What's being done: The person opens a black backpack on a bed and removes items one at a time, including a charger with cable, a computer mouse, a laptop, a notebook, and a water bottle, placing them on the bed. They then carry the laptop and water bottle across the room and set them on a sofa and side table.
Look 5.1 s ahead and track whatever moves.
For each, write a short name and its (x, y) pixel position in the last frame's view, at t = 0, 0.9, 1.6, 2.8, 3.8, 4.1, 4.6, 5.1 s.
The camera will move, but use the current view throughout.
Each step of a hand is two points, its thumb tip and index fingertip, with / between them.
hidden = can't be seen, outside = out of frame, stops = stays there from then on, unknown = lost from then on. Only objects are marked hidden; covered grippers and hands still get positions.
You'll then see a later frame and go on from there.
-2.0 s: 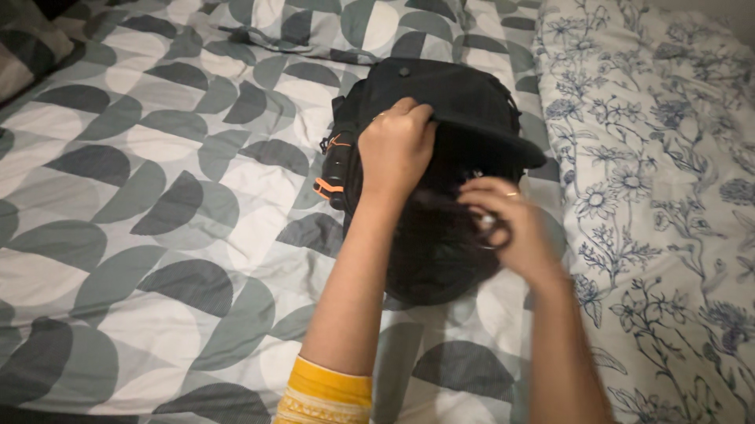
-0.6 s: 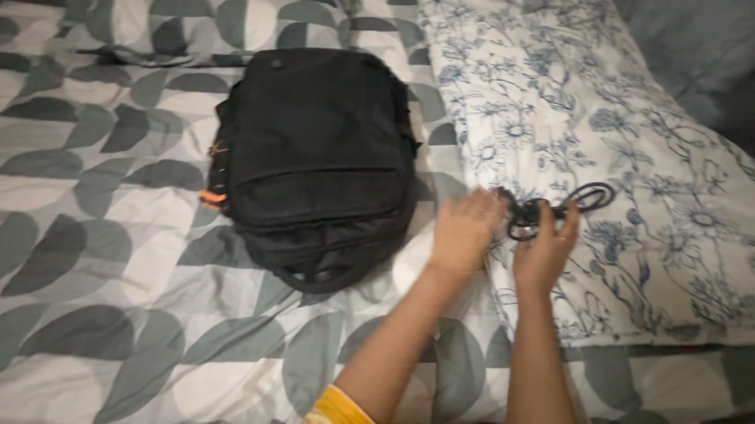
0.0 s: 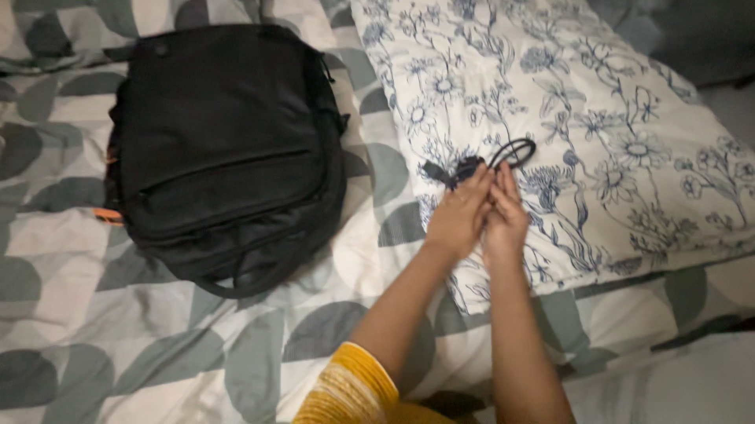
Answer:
black backpack: (228, 155) (221, 157) (221, 160) (250, 152) (243, 153) (229, 156) stops
dark gray computer mouse: hidden hidden hidden hidden (238, 193) (271, 184) (369, 205) (470, 204)
left hand: (484, 207)/(488, 171) (326, 184)/(328, 177) (240, 186)/(231, 155) (216, 87)/(218, 80) (220, 95)/(218, 70) (250, 158)/(241, 126) (350, 209)/(342, 186) (471, 205)/(461, 184)
right hand: (488, 203)/(489, 171) (343, 196)/(332, 182) (262, 141)/(215, 96) (215, 144)/(218, 112) (229, 208)/(225, 181) (279, 182)/(271, 167) (361, 223)/(358, 185) (457, 215)/(468, 177)

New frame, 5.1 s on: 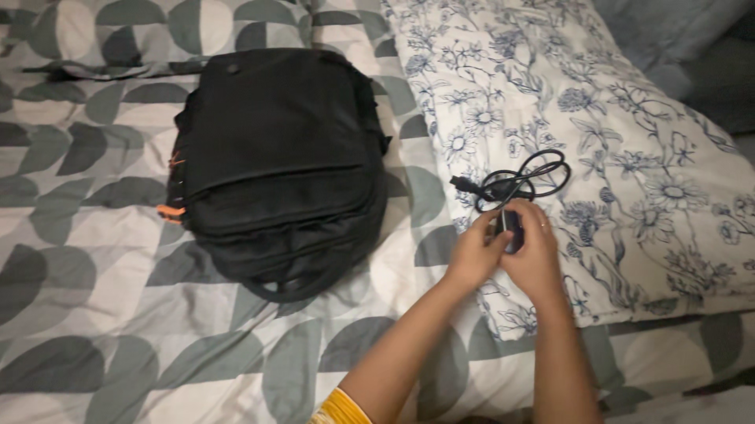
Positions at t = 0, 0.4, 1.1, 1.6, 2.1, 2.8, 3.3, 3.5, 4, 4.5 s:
black backpack: (283, 171) (283, 171) (283, 171) (280, 169) (297, 160) (302, 155) (298, 156) (299, 155) (293, 159) (289, 164)
left hand: (510, 232)/(499, 210) (506, 229)/(498, 212) (483, 245)/(477, 227) (347, 217)/(344, 200) (214, 250)/(210, 237) (234, 232)/(224, 219) (248, 235)/(236, 216) (238, 234)/(233, 219) (234, 258)/(232, 256) (248, 274)/(244, 273)
right hand: (497, 240)/(512, 204) (500, 251)/(542, 205) (490, 244)/(530, 208) (367, 223)/(373, 199) (260, 253)/(244, 235) (266, 237)/(262, 226) (200, 304)/(184, 289) (199, 305)/(187, 297) (220, 281)/(213, 271) (254, 280)/(238, 262)

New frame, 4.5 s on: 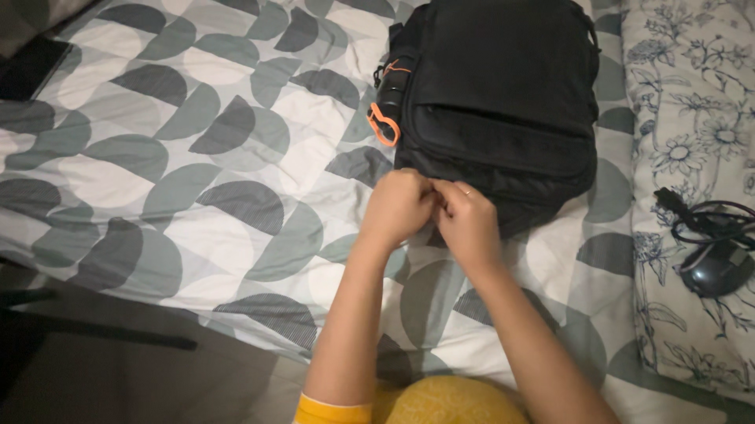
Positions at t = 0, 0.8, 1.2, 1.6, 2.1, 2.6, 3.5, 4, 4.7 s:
black backpack: (498, 108) (494, 112) (490, 115) (489, 113) (487, 109) (481, 116) (493, 108) stops
black laptop: hidden hidden hidden hidden hidden hidden (544, 140) (515, 155) (512, 147)
left hand: (434, 196)/(426, 193) (526, 221)/(520, 217) (580, 230)/(571, 225) (530, 201)/(555, 170) (544, 165)/(561, 149) (563, 113)/(582, 90) (542, 80)/(562, 65) (516, 109)/(544, 88) (497, 96)/(540, 72)
right hand: (437, 203)/(433, 181) (526, 223)/(529, 203) (569, 230)/(571, 210) (571, 205)/(574, 200) (591, 172)/(591, 167) (589, 148)/(590, 144) (557, 152)/(589, 139) (524, 160)/(530, 164) (532, 147)/(529, 148)

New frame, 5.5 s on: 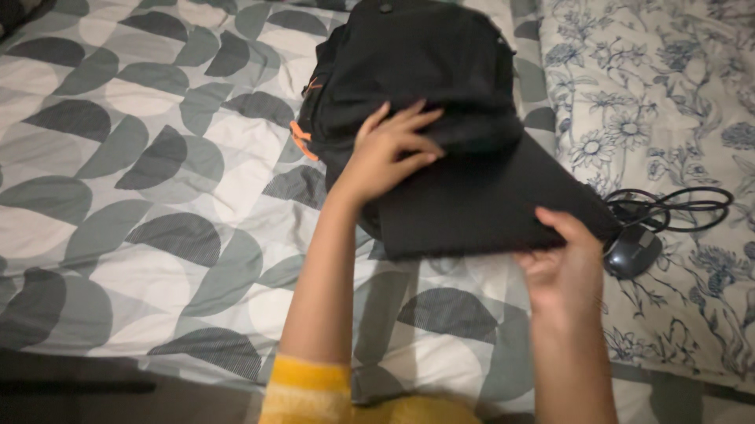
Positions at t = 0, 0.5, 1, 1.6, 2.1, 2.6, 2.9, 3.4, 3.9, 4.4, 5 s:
black laptop: (490, 194) (600, 257) (733, 288) outside outside outside outside outside (729, 181) stops
left hand: (429, 158)/(435, 151) (456, 209)/(463, 216) (594, 268)/(608, 266) (669, 220)/(686, 202) outside (696, 217)/(687, 215) (694, 219)/(678, 218) (675, 237)/(669, 238) (643, 222)/(649, 215) (424, 202)/(417, 200) (403, 184)/(413, 150)
right hand: (545, 213)/(547, 201) (670, 292)/(684, 262) outside outside outside outside outside (731, 269)/(733, 266) (679, 246)/(714, 238) (438, 218)/(438, 207) (460, 160)/(451, 110)

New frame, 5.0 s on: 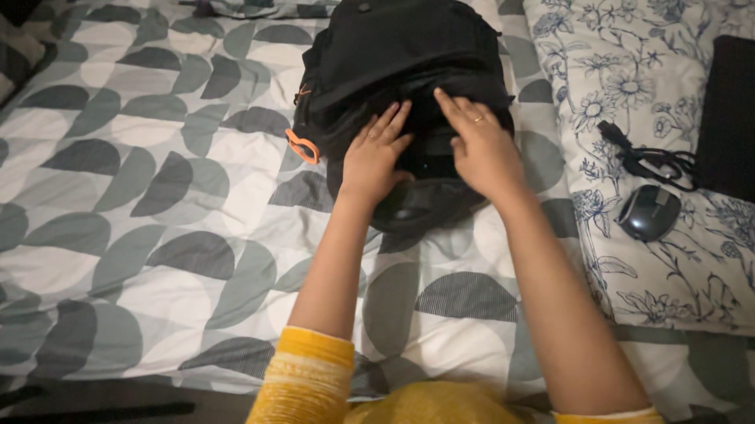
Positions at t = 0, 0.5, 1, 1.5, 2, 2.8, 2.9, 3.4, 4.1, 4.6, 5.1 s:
black charger brick with cord: hidden hidden hidden hidden (484, 133) (515, 116) (523, 113) (552, 110) (636, 144) (682, 126) (640, 117)
left hand: (403, 175)/(409, 140) (389, 121)/(399, 96) (388, 110)/(398, 83) (388, 113)/(397, 85) (408, 138)/(410, 128) (494, 177)/(480, 150) (500, 167)/(488, 148) (528, 128)/(527, 119) (638, 162)/(606, 136) (672, 155)/(662, 126) (611, 178)/(612, 159)
right hand: (456, 143)/(439, 93) (436, 183)/(431, 161) (425, 159)/(413, 133) (434, 160)/(422, 136) (468, 142)/(478, 110) (556, 78)/(597, 35) (556, 83)/(626, 22) (538, 137)/(594, 101) (641, 155)/(668, 138) (689, 128)/(704, 131) (652, 102)/(681, 105)

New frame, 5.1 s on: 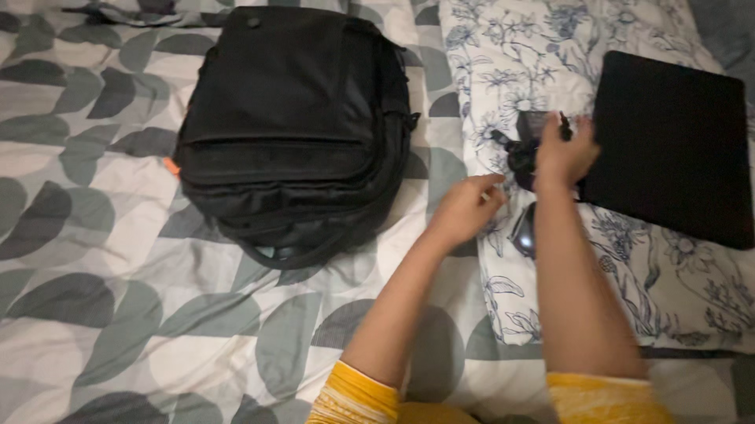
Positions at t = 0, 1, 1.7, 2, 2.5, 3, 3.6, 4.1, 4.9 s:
black backpack: (295, 134) (292, 137) (304, 133) (308, 127) (305, 115) (307, 117) (301, 119) (289, 124) (254, 137)
thin notebook with white pages: hidden hidden hidden hidden hidden hidden (331, 144) (328, 177) (321, 205)
left hand: (501, 199)/(503, 178) (310, 202)/(311, 193) (288, 157)/(305, 104) (279, 119)/(294, 65) (279, 108)/(287, 44) (286, 103)/(298, 48) (294, 107)/(300, 59) (302, 149)/(294, 131) (269, 184)/(300, 171)
right hand: (549, 117)/(576, 120) (429, 138)/(430, 131) (330, 212)/(321, 207) (328, 190)/(327, 175) (324, 144)/(321, 130) (351, 125)/(348, 101) (352, 150)/(347, 144) (358, 182)/(350, 166) (388, 211)/(372, 196)

